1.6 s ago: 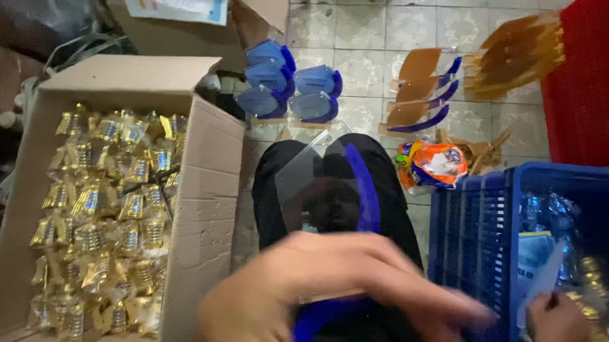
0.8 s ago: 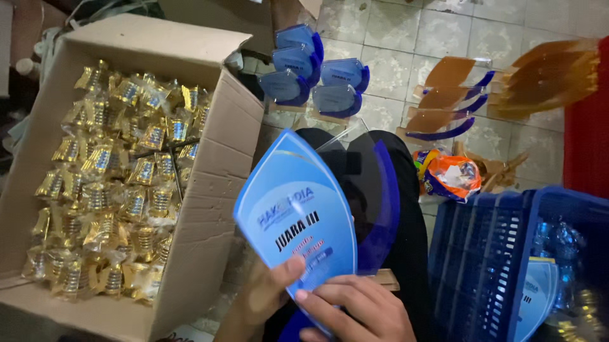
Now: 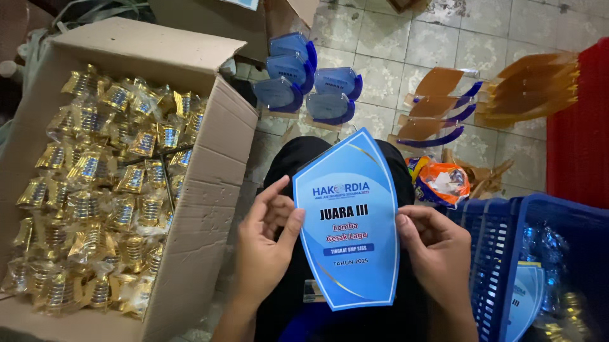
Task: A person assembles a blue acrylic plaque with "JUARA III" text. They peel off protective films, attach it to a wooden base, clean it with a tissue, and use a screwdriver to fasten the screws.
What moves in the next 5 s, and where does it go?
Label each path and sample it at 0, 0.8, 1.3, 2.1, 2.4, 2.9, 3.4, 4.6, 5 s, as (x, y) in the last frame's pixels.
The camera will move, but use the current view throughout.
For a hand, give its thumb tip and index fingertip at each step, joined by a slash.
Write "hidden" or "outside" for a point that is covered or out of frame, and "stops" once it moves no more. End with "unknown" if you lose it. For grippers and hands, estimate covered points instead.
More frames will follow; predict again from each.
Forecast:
light blue JUARA III printed insert: (347, 221) (340, 209) stops
left hand: (301, 213)/(287, 180) (303, 215)/(293, 189) (299, 214)/(293, 186) (302, 218)/(294, 186) (303, 217)/(293, 187) (303, 217)/(295, 184) (309, 242)/(296, 183) stops
right hand: (400, 220)/(395, 215) (382, 215)/(387, 200) (382, 212)/(387, 199) (384, 212)/(387, 199) (383, 211)/(387, 199) (383, 212)/(387, 198) stops

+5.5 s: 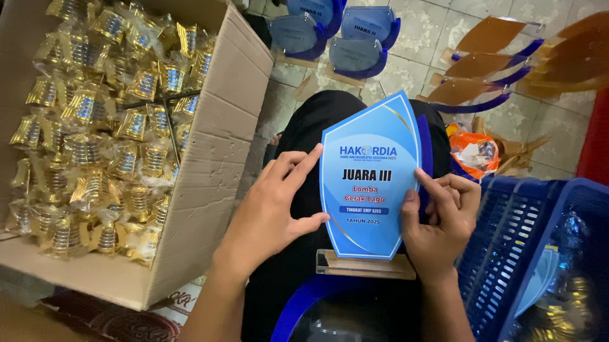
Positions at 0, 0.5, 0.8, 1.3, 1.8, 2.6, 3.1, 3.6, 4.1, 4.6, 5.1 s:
right hand: (414, 190)/(421, 171) (415, 190)/(421, 172) (414, 190)/(421, 171) (415, 190)/(421, 172) (415, 190)/(421, 173) (414, 192)/(421, 173) (413, 191)/(421, 171) (408, 190)/(407, 139) (391, 171)/(406, 137) stops

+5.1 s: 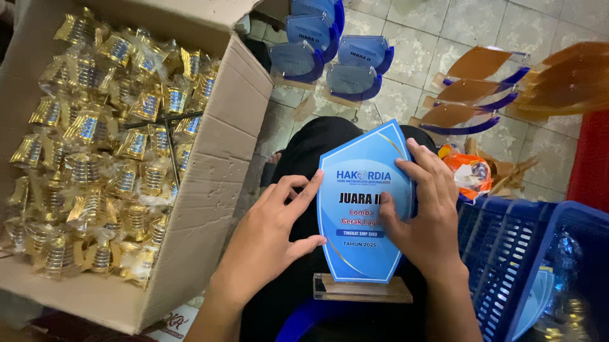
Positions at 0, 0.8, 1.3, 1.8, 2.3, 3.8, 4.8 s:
left hand: (322, 243)/(323, 172) (323, 244)/(322, 169) (324, 244)/(321, 170) (326, 257)/(321, 170) (326, 257)/(322, 169) (327, 253)/(319, 171) (312, 241)/(285, 172)
right hand: (385, 194)/(398, 163) (386, 193)/(399, 163) (386, 194)/(400, 164) (385, 193)/(400, 164) (385, 195)/(401, 164) (390, 341)/(382, 328) (366, 261)/(367, 239)

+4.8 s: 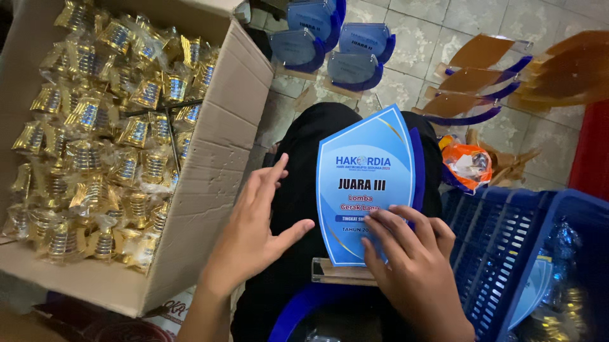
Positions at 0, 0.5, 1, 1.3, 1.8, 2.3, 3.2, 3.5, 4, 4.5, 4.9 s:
left hand: (312, 223)/(285, 155) (302, 227)/(296, 185) (320, 235)/(311, 192) (318, 229)/(312, 191) stops
right hand: (365, 243)/(367, 221) (381, 232)/(392, 203) (409, 223)/(417, 206) stops

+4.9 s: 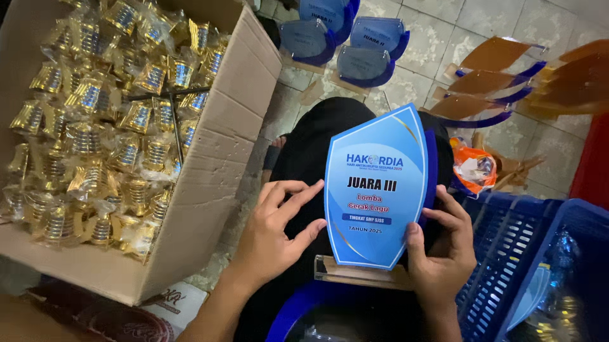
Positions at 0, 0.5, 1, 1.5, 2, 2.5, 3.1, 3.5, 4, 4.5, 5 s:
clear acrylic cover panel with blue curved edge: (335, 316) (335, 316) (335, 316) (335, 316) (335, 316) (334, 322) outside (432, 285) (426, 315) outside outside
left hand: (324, 223)/(321, 183) (324, 223)/(322, 184) (322, 222)/(321, 183) (323, 221)/(322, 183) (315, 218)/(311, 177) (287, 209)/(282, 172) (288, 228)/(294, 189) (340, 260)/(340, 216) (346, 255)/(360, 233) (413, 292)/(432, 281) outside/(337, 208)
right hand: (414, 223)/(426, 213) (415, 222)/(426, 212) (414, 223)/(426, 212) (414, 224)/(426, 214) (432, 229)/(435, 214) outside (439, 296)/(420, 281) (454, 222)/(441, 203) (438, 248)/(410, 200) (490, 254)/(466, 245) (481, 223)/(451, 224)

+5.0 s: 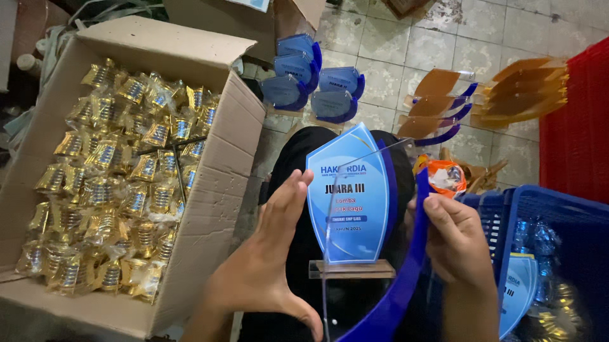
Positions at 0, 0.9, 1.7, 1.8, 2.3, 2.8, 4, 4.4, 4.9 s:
clear acrylic cover panel with blue curved edge: (373, 252) (371, 228) (360, 197) (359, 192) (360, 178) (360, 183) (354, 176) stops
left hand: (319, 338)/(303, 184) (329, 326)/(307, 185) (323, 254)/(289, 164) (323, 243)/(290, 160) (321, 218)/(309, 164) (323, 221)/(313, 182) (316, 210)/(309, 177) stops
right hand: (429, 200)/(410, 207) (434, 193)/(429, 188) (414, 177)/(415, 165) (413, 176)/(415, 166) (420, 173)/(423, 164) (411, 179)/(416, 170) (406, 173)/(408, 171) stops

